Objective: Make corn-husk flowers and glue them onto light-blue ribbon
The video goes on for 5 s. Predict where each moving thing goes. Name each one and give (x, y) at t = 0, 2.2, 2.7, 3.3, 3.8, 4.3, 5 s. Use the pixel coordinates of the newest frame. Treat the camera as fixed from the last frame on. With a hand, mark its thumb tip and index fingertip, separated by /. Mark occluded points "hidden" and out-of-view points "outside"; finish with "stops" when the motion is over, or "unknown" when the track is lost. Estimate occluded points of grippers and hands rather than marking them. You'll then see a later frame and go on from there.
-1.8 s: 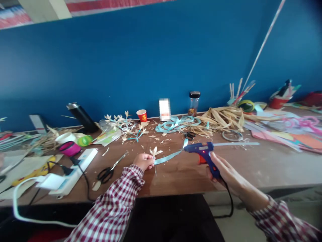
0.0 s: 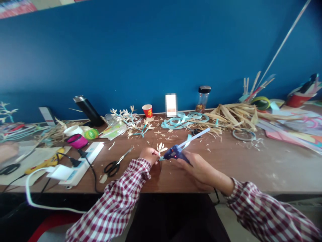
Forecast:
light-blue ribbon strip: (188, 141) (187, 144) (187, 144) (187, 143) (187, 143) (186, 145) (185, 148)

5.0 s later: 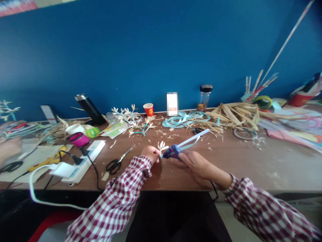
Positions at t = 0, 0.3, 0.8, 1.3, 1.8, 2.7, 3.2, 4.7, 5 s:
blue hot glue gun: (172, 152) (172, 152) (174, 150) (173, 151) (210, 141) (225, 144) stops
left hand: (159, 156)/(160, 158) (159, 155)/(160, 158) (160, 155)/(160, 157) (159, 155)/(160, 157) (160, 155)/(161, 156) (158, 155)/(157, 155) (160, 152)/(160, 152) (165, 152)/(159, 153) (163, 150)/(159, 152)
right hand: (183, 160)/(179, 158) (184, 161)/(178, 159) (184, 156)/(180, 159) (183, 159)/(179, 159) (217, 149)/(217, 144) (165, 153)/(164, 156) (165, 153)/(164, 157) (167, 155)/(166, 160) (167, 155)/(167, 160)

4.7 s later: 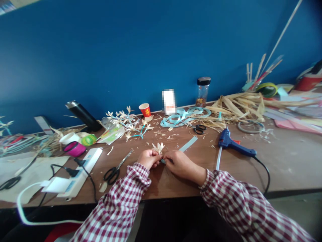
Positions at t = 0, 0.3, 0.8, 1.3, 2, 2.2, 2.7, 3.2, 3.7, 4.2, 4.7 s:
light-blue ribbon strip: (185, 147) (184, 147) (185, 148) (188, 149) (177, 143) (178, 143) (181, 142) (181, 141) (187, 144) stops
left hand: (164, 155)/(159, 157) (162, 154)/(158, 155) (163, 152)/(158, 154) (165, 151)/(161, 153) (163, 152)/(158, 154) (163, 152)/(159, 153) (164, 152)/(161, 154) (165, 152)/(162, 156) (165, 153)/(164, 151) (165, 155)/(166, 154) (165, 154)/(166, 155)
right hand: (167, 159)/(166, 165) (167, 159)/(167, 164) (167, 161)/(165, 161) (167, 160)/(167, 162) (167, 157)/(166, 161) (167, 158)/(166, 161) (166, 156)/(166, 160) (168, 157)/(167, 161) (168, 154)/(166, 156) stops

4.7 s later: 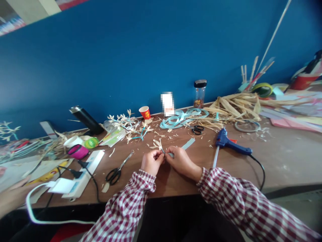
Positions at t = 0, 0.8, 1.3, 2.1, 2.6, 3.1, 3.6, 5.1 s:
corn-husk flower on a stem: (158, 145) (157, 146) (156, 146) (157, 147) (156, 147) (160, 150) stops
light-blue ribbon strip: (186, 146) (186, 146) (186, 147) (194, 146) (193, 147) (193, 147) (192, 149) (186, 151)
left hand: (164, 154)/(165, 155) (166, 152)/(164, 151) (163, 152)/(162, 151) (165, 154)/(161, 154) (163, 154)/(163, 152) (167, 156)/(166, 155) (165, 155)/(163, 153) (167, 155)/(160, 150)
right hand: (167, 155)/(166, 158) (167, 156)/(166, 158) (166, 155)/(165, 158) (174, 151)/(172, 151) (169, 153)/(166, 156) (168, 158)/(166, 159) unknown

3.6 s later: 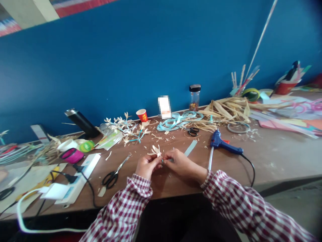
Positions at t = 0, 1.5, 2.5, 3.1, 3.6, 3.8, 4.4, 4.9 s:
blue hot glue gun: (220, 143) (220, 141) (239, 134) (199, 154) (176, 162) stops
light-blue ribbon strip: (189, 150) (183, 152) (182, 152) (176, 155) (186, 149) (185, 149) (178, 145) (178, 144)
left hand: (163, 156)/(161, 154) (164, 157)/(158, 151) (164, 179)/(168, 170) (164, 180)/(167, 173) stops

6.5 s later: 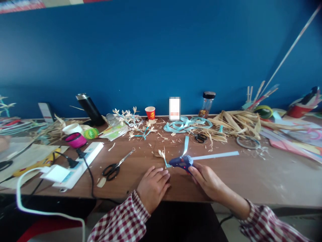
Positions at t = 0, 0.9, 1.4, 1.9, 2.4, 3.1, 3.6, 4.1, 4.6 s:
blue hot glue gun: (183, 163) (183, 164) (183, 164) (182, 163) (184, 163) (182, 163) (191, 164) (248, 153) (252, 153)
light-blue ribbon strip: (186, 147) (186, 148) (186, 148) (188, 148) (187, 148) (188, 148) (188, 149) (185, 154) (184, 155)
left hand: (168, 183)/(172, 175) (169, 183)/(171, 175) (169, 183)/(172, 176) (169, 183)/(171, 175) (168, 183)/(171, 175) (169, 182)/(171, 175) (169, 182)/(172, 176) (168, 182)/(171, 175) (167, 156)/(163, 162)
right hand: (189, 167)/(191, 177) (190, 168)/(191, 176) (190, 169)/(191, 176) (189, 166)/(190, 174) (192, 167)/(193, 176) (189, 167)/(190, 175) (200, 169)/(201, 180) (255, 163)/(256, 158) (255, 159)/(262, 153)

